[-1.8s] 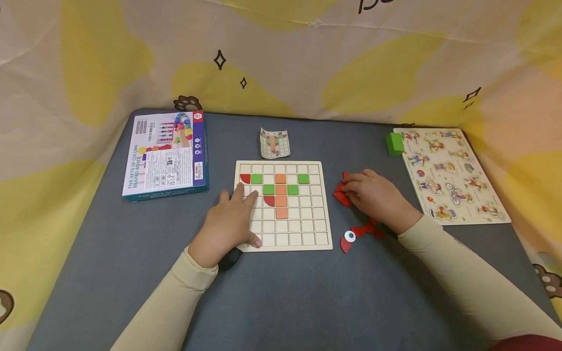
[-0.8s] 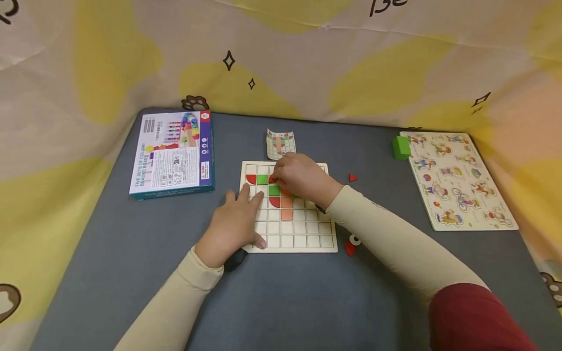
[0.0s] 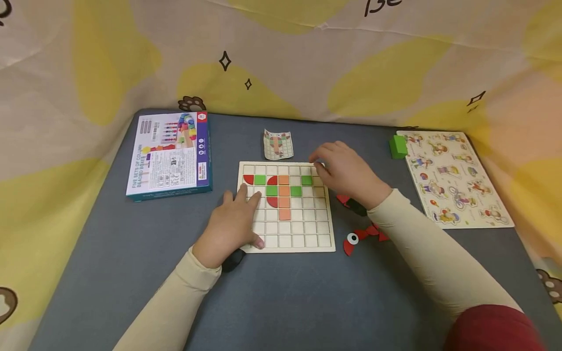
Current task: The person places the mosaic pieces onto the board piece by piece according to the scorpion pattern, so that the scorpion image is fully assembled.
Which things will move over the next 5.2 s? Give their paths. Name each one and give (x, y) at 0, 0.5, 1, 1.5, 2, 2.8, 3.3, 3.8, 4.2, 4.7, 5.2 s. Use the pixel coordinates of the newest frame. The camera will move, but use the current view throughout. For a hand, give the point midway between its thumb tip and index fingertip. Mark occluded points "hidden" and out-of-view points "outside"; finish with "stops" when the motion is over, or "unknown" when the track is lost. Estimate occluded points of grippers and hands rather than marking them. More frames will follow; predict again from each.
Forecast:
red quarter-circle tile: (342, 198) (342, 198) (336, 192) (336, 190) (293, 179) stops
red quarter-circle tile: (347, 203) (347, 203) (347, 203) (347, 203) (347, 203) (347, 203) (347, 203) (348, 203) (340, 200) (337, 201) (334, 202)
right hand: (310, 166) (342, 203) (335, 197) (333, 193) (292, 182) (295, 183) (333, 179) (348, 210) (340, 206) (337, 207) (334, 206)

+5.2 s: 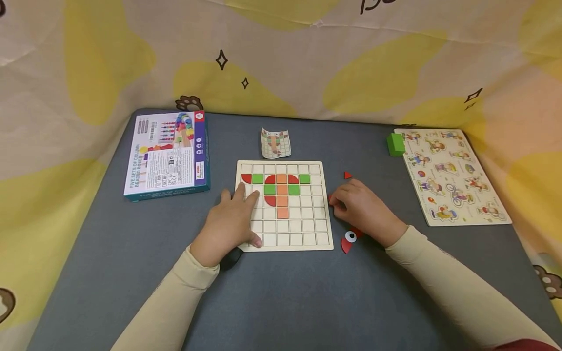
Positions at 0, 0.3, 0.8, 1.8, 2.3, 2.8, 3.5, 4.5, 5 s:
red quarter-circle tile: (331, 201) (336, 218) (338, 216) (333, 196) (293, 167) stops
round white eye tile: hidden hidden hidden hidden hidden hidden (358, 199) (283, 161) (288, 161)
right hand: (331, 205) (326, 199) (335, 218) (332, 198) (293, 171) (296, 171) (355, 201) (280, 166) (285, 162)

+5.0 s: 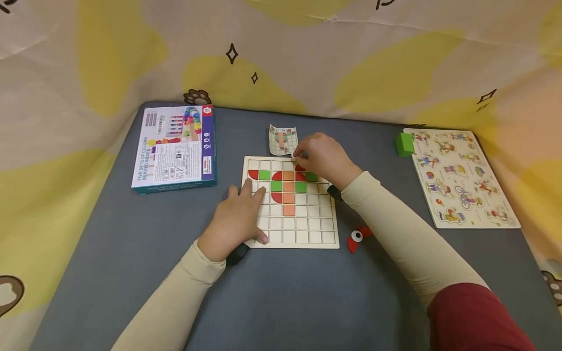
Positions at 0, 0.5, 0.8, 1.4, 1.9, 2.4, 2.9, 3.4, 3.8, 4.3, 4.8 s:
red quarter-circle tile: (299, 168) (299, 168) (299, 168) hidden hidden hidden hidden hidden hidden (305, 169) (311, 166)
right hand: (293, 159) (293, 162) (292, 163) (286, 168) (290, 169) (292, 169) (295, 169) (296, 170) (299, 170) (305, 172) (310, 168)

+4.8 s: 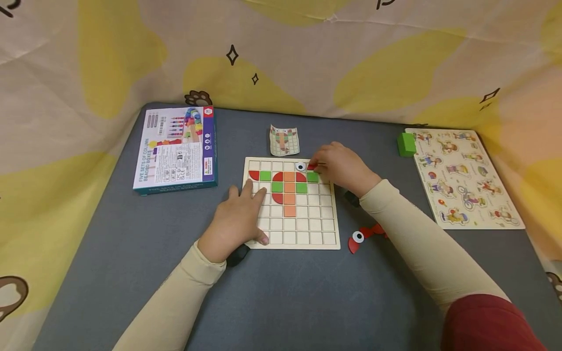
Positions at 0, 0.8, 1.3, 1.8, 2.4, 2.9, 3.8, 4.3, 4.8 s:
round white eye tile: (358, 237) (358, 237) (356, 235) (323, 178) (279, 164) stops
red triangle tile: (356, 175) (356, 175) (356, 175) (356, 175) (356, 175) (356, 175) (356, 177) (356, 184) (316, 215)
right hand: (311, 168) (343, 208) (357, 240) (321, 186) (276, 168) (277, 171) (356, 179) (356, 187) (316, 216)

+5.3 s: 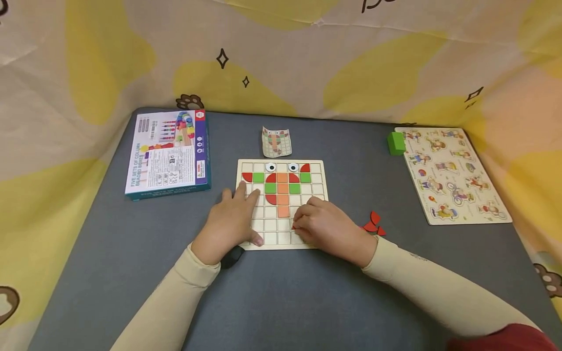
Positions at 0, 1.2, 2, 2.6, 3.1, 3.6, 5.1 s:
red quarter-circle tile: (375, 217) (373, 208) (349, 197) (344, 198) (326, 198) (293, 200) (294, 199)
red quarter-circle tile: (346, 245) (346, 245) (346, 245) (346, 245) (346, 245) hidden (344, 233)
right hand: (293, 228) (370, 213) (345, 198) (342, 199) (323, 200) (292, 202) (341, 241)

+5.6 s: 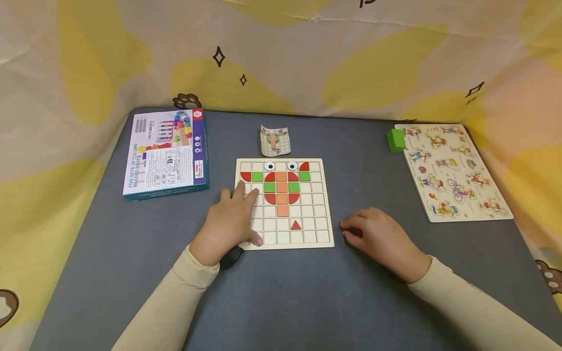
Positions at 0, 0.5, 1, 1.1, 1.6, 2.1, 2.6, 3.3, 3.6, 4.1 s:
red quarter-circle tile: (342, 224) (332, 187) (295, 166) (291, 165) (267, 158) (256, 163) stops
right hand: (341, 230) (327, 192) (292, 173) (287, 170) (261, 160) (251, 165) (252, 164) (275, 159) (346, 169) (367, 226)

